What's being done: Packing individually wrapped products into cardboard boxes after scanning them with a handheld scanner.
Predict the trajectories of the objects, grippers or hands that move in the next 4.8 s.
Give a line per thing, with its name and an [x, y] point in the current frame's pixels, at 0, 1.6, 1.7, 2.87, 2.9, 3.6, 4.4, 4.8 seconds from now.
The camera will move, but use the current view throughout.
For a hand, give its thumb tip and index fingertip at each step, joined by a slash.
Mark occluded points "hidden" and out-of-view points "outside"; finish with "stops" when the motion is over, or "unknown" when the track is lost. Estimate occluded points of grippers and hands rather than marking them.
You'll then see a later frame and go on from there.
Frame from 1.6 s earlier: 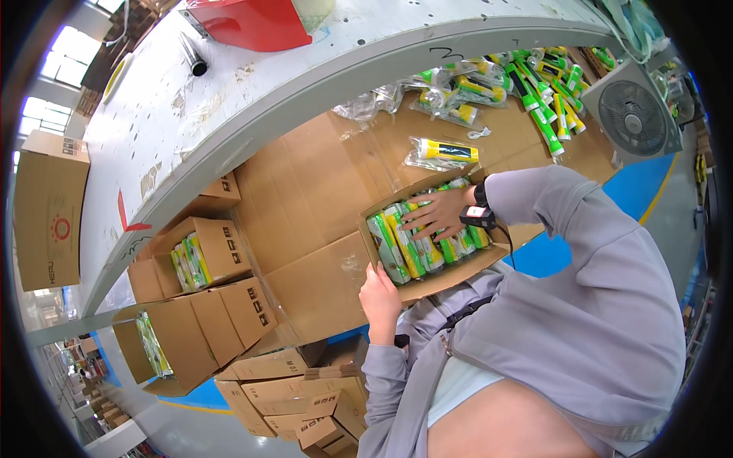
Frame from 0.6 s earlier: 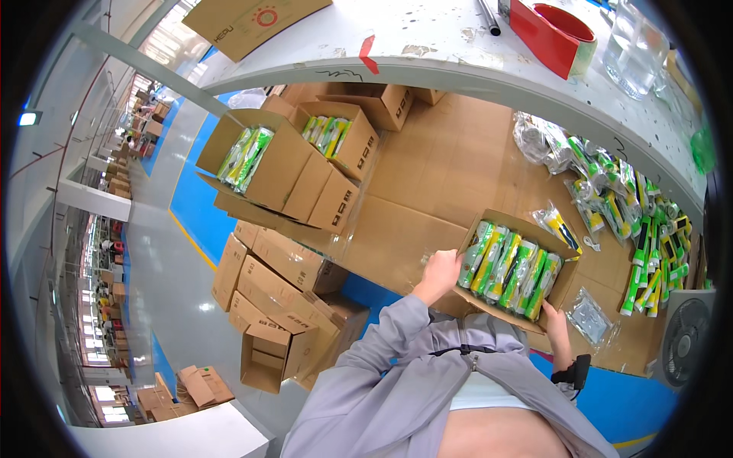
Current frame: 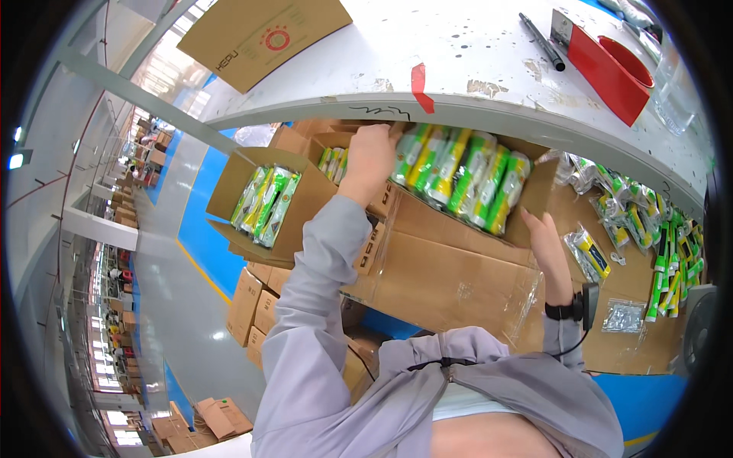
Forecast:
cardboard box full of wrapped flashlights: [467, 179] [357, 164] [355, 162] [321, 157] [317, 161] [318, 168] [324, 172] [327, 175]
left hand: [401, 137]/[391, 137] [360, 192]/[385, 175] [360, 192]/[380, 172] [334, 189]/[345, 175] [334, 191]/[345, 177] [325, 184]/[335, 174] [350, 187]/[351, 199] [375, 188]/[358, 199]
right hand: [525, 209]/[518, 210] [395, 153]/[405, 160] [387, 157]/[397, 163] [370, 152]/[380, 157] [366, 153]/[375, 157] [444, 165]/[449, 168] [437, 173]/[441, 175] [435, 174]/[439, 176]

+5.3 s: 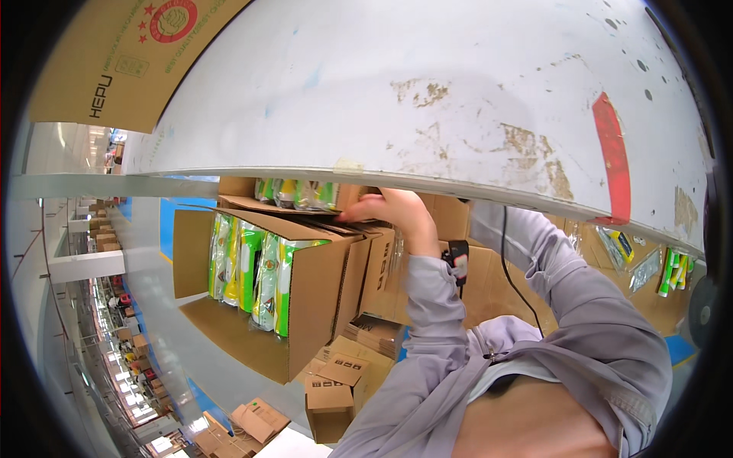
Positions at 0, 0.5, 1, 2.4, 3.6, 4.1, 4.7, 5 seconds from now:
cardboard box full of wrapped flashlights: [298, 195] [324, 159] stops
open brown cardboard box: hidden [412, 149] [453, 154] [510, 319] [610, 321] [610, 326] [559, 330] [567, 327]
wrapped yellow flashlight: [616, 245] [616, 245] [616, 245] [616, 281] [569, 315] [559, 311] [549, 324] [549, 324]
wrapped yellow flashlight: hidden hidden hidden [622, 219] [622, 219] [622, 219] [613, 224] [616, 247]
left hand: [349, 192]/[345, 183] [448, 268]/[410, 254] [427, 313]/[425, 304] [468, 362]/[444, 357] [572, 331]/[561, 303] [573, 333]/[563, 306] [510, 340]/[508, 327] [521, 332]/[518, 319]
right hand: [430, 166]/[424, 165] [408, 155]/[414, 132] [454, 181]/[461, 178] [619, 299]/[610, 288] [572, 326]/[580, 316] [562, 338]/[566, 325] [609, 238]/[614, 208] [615, 266]/[615, 242]

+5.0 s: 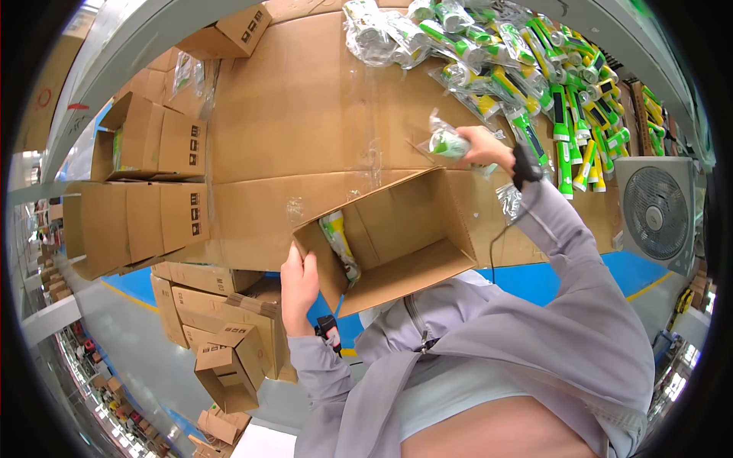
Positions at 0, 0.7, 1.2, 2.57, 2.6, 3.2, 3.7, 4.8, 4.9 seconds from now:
open brown cardboard box: [384, 243] [393, 267] [364, 277] [423, 228] [423, 228] [421, 242] [399, 250] [385, 235] [394, 236]
wrapped yellow flashlight: [458, 147] [390, 244] [383, 235] [379, 229] stops
wrapped green flashlight: [527, 135] [527, 135] [527, 135] [509, 149] [509, 149] [525, 167] [442, 230] [405, 223] [403, 221]
left hand: [308, 252]/[306, 239] [339, 236]/[332, 206] [339, 236]/[334, 210] [322, 229]/[324, 224] [322, 229]/[323, 223] [325, 228]/[324, 218] [341, 230]/[338, 213] [348, 234]/[342, 208] [343, 233]/[338, 214]
right hand: [459, 167]/[454, 142] [395, 255]/[383, 254] [395, 237]/[377, 226] [506, 150]/[516, 151] [504, 153]/[515, 153] [535, 154]/[517, 157] [442, 216]/[436, 239] [406, 250]/[417, 234] [402, 249]/[411, 233]

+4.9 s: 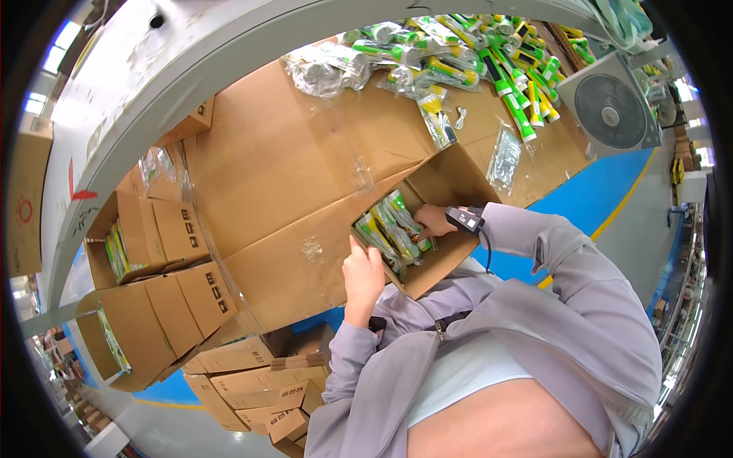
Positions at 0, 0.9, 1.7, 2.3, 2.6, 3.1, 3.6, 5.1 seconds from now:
open brown cardboard box: [426, 220] [441, 207] [443, 217] [462, 248] [462, 248] [462, 248] [429, 221] [414, 224]
wrapped yellow flashlight: [436, 118] [425, 128] [482, 126] [465, 216] [449, 235] [431, 211] [418, 203] [421, 211]
wrapped yellow flashlight: hidden [420, 90] [420, 90] [420, 90] [420, 90] [420, 90] [420, 90] [407, 102]
left hand: [369, 248]/[356, 234] [353, 250]/[350, 243] [349, 242]/[345, 234] [389, 225]/[365, 197] [431, 250]/[430, 232] [383, 229]/[376, 215] [353, 231]/[346, 199] [350, 247]/[332, 215]
right hand: [419, 244]/[420, 227] [434, 130]/[430, 130] [485, 122]/[477, 121] [485, 236]/[462, 210] [490, 199]/[427, 181] [442, 201]/[431, 193] [422, 214]/[428, 206] [411, 119]/[421, 101]

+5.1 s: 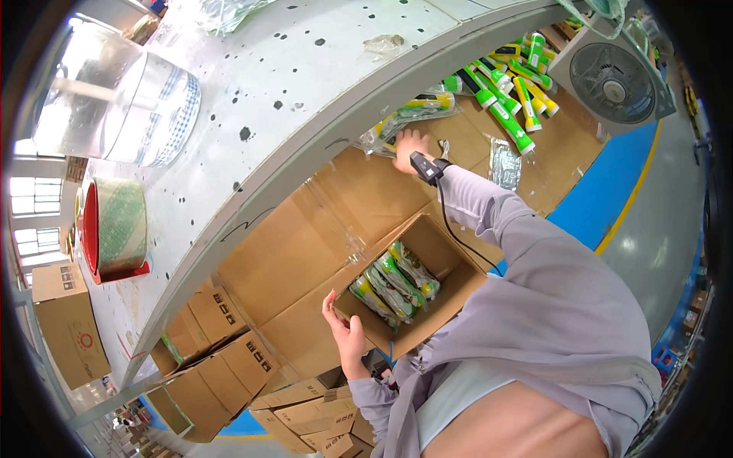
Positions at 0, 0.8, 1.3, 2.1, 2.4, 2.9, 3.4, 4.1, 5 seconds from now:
open brown cardboard box: [410, 284] [420, 276] [420, 276] [417, 271] [414, 273] [414, 270] [415, 270] [407, 276] [408, 286]
wrapped yellow flashlight: [389, 144] [417, 302] [407, 337] [437, 248] [441, 261] [434, 248] [434, 248] [430, 243] [427, 258]
left hand: [353, 317]/[332, 293] [384, 304]/[326, 276] [372, 311]/[347, 295] [360, 305]/[338, 280] [362, 305]/[339, 281] [362, 305]/[339, 281] [360, 307]/[339, 282] [357, 309]/[332, 287] [360, 315]/[332, 304]
right hand: [397, 161]/[404, 137] [474, 319]/[440, 306] [407, 348]/[407, 325] [453, 248]/[450, 242] [448, 266]/[445, 263] [438, 251]/[434, 249] [428, 250]/[430, 238] [429, 250]/[435, 234] [439, 119]/[417, 85]

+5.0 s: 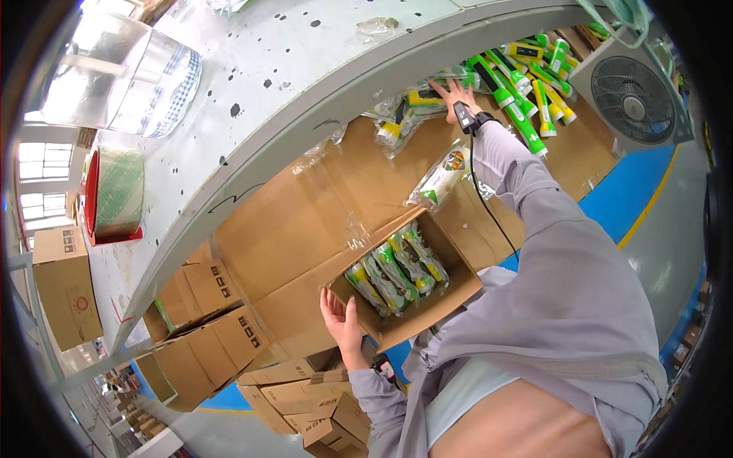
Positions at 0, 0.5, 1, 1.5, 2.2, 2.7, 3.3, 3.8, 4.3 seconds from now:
wrapped yellow flashlight: [428, 100] [443, 112] [496, 148] [485, 274] [444, 235] [460, 220] [444, 232] [428, 247] [428, 247]
wrapped green flashlight: hidden hidden hidden hidden hidden hidden [390, 181] [415, 148] [418, 128]
left hand: [352, 301]/[325, 287] [357, 292]/[321, 284] [352, 293]/[322, 279] [348, 293]/[322, 276] [357, 298]/[337, 271] [357, 299]/[336, 274] [352, 299]/[328, 278] [352, 319]/[331, 308] [355, 334]/[338, 329]
right hand: [453, 114]/[433, 77] [450, 113]/[445, 102] [486, 128]/[474, 130] [464, 254]/[477, 241] [453, 228]/[455, 220] [481, 241]/[482, 234] [458, 244]/[460, 237] [429, 128]/[435, 135] [423, 107]/[422, 103]

